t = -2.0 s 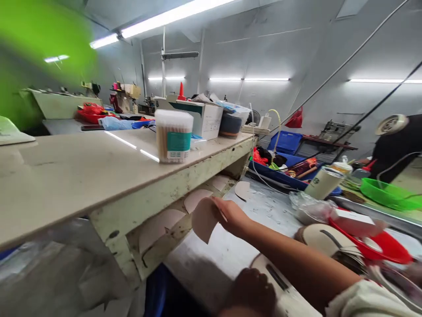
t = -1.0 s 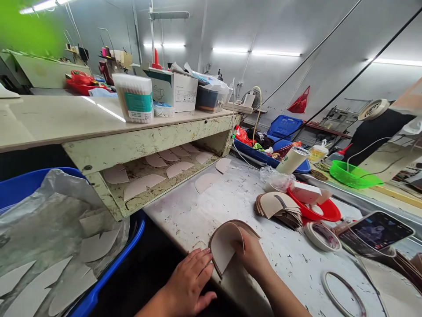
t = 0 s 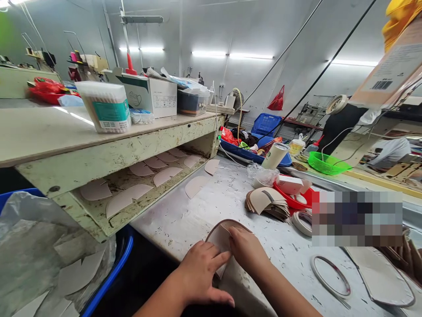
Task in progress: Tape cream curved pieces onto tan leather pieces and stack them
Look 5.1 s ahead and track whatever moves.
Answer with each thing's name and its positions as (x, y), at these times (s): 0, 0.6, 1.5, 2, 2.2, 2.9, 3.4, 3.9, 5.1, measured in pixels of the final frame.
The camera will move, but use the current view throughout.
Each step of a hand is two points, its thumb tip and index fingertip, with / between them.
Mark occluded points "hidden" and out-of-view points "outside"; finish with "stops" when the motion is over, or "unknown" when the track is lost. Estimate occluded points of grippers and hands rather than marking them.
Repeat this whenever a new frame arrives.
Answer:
cream curved notched piece: (220, 240) (223, 235) (227, 228) (228, 224) (231, 227) (228, 226) (219, 223) (229, 216) hidden
tan leather piece: (231, 225) (234, 224) (223, 219) (225, 218) (228, 219) (226, 216) (220, 215) (230, 207) (217, 230)
left hand: (237, 305)/(230, 256) (240, 298)/(230, 251) (225, 260)/(233, 238) (232, 265)/(235, 236) (232, 268)/(235, 240) (230, 260)/(231, 238) (225, 275)/(228, 235) (233, 261)/(230, 231) (218, 236)/(218, 229)
right hand: (234, 239)/(226, 237) (233, 240)/(225, 239) (237, 229)/(239, 229) (235, 229)/(237, 225) (241, 233)/(241, 224) (236, 236)/(236, 212) (234, 224)/(233, 227) (235, 218)/(228, 228) (235, 232)/(228, 214)

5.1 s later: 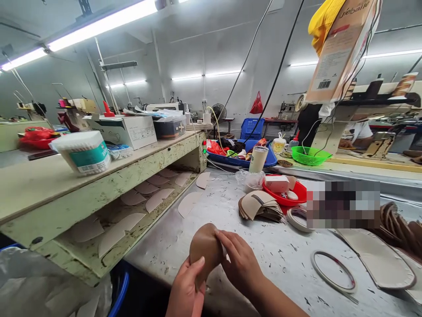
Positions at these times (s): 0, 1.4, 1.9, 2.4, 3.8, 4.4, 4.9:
tan leather piece: (205, 250) (231, 239) (239, 244) (244, 244) (243, 245) (239, 245) (240, 242)
thin white tape roll: (334, 271) (334, 271) (334, 271) (312, 290) (250, 294) (272, 304) (272, 288)
left hand: (204, 257)/(206, 249) (245, 307)/(241, 266) (249, 313)/(238, 260) (249, 315)/(248, 262) outside/(230, 304) outside/(231, 288) outside/(238, 284)
right hand: (225, 248)/(214, 231) (234, 245)/(238, 246) (283, 255)/(281, 245) (293, 287)/(291, 278) (232, 286)/(227, 286) (243, 281)/(243, 287) (248, 276)/(247, 281)

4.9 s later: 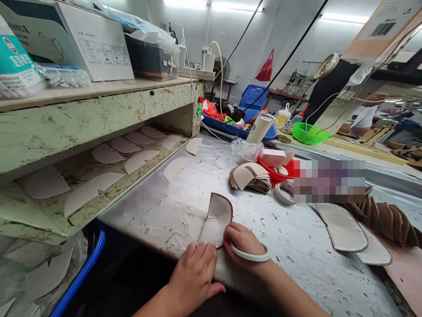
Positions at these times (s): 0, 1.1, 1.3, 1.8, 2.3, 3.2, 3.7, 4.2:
cream curved notched piece: (216, 221) (224, 225) (224, 224) (226, 222) (231, 223) (238, 219) (236, 216) (235, 212)
tan leather piece: (224, 211) (231, 218) (232, 217) (233, 215) (232, 216) (229, 213) (228, 211) (228, 206)
thin white tape roll: (250, 253) (262, 258) (263, 254) (269, 248) (275, 263) (284, 259) (290, 248) (296, 241)
left hand: (228, 289)/(217, 248) (239, 294)/(225, 247) (242, 293)/(229, 243) (246, 275)/(233, 236) (251, 285)/(236, 242) (257, 285)/(245, 244) (264, 291)/(251, 244) (274, 285)/(260, 239)
right hand: (228, 241)/(226, 245) (236, 241)/(234, 240) (239, 236)/(237, 239) (241, 233)/(240, 235) (247, 241)/(245, 243) (254, 242)/(253, 245) (263, 240)/(260, 237) (270, 235)/(268, 236)

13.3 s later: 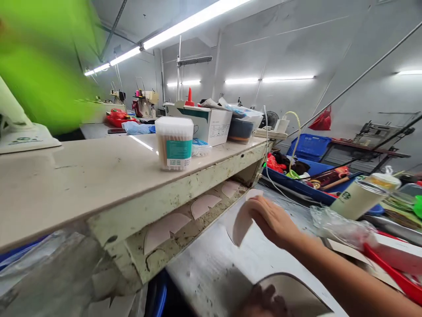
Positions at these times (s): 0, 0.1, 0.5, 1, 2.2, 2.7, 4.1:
cream curved notched piece: (243, 220) (277, 256) outside outside outside outside outside
tan leather piece: hidden (302, 304) outside outside (315, 312) (314, 308) (312, 299)
right hand: (249, 211)/(248, 216) (281, 234)/(284, 250) outside outside outside outside outside/(325, 309)

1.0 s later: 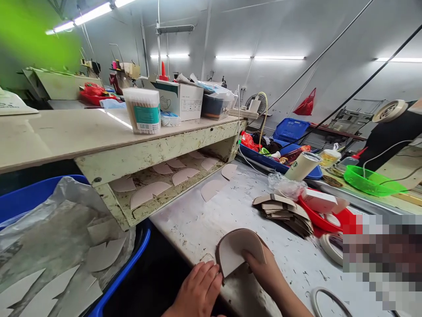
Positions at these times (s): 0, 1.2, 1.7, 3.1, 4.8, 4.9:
cream curved notched piece: (237, 249) (236, 243) (235, 239) (247, 234) hidden hidden
tan leather piece: (228, 240) (243, 230) (244, 228) (245, 225) (239, 235) (241, 244)
left hand: outside/(222, 276) (243, 314)/(237, 269) (247, 305)/(241, 258) (261, 288)/(245, 248) (240, 254)/(233, 234) (236, 251)/(231, 241)
right hand: (245, 250)/(239, 240) (248, 247)/(239, 244) (244, 243)/(236, 243) (251, 241)/(254, 231) (251, 244)/(258, 220) (262, 237)/(263, 220)

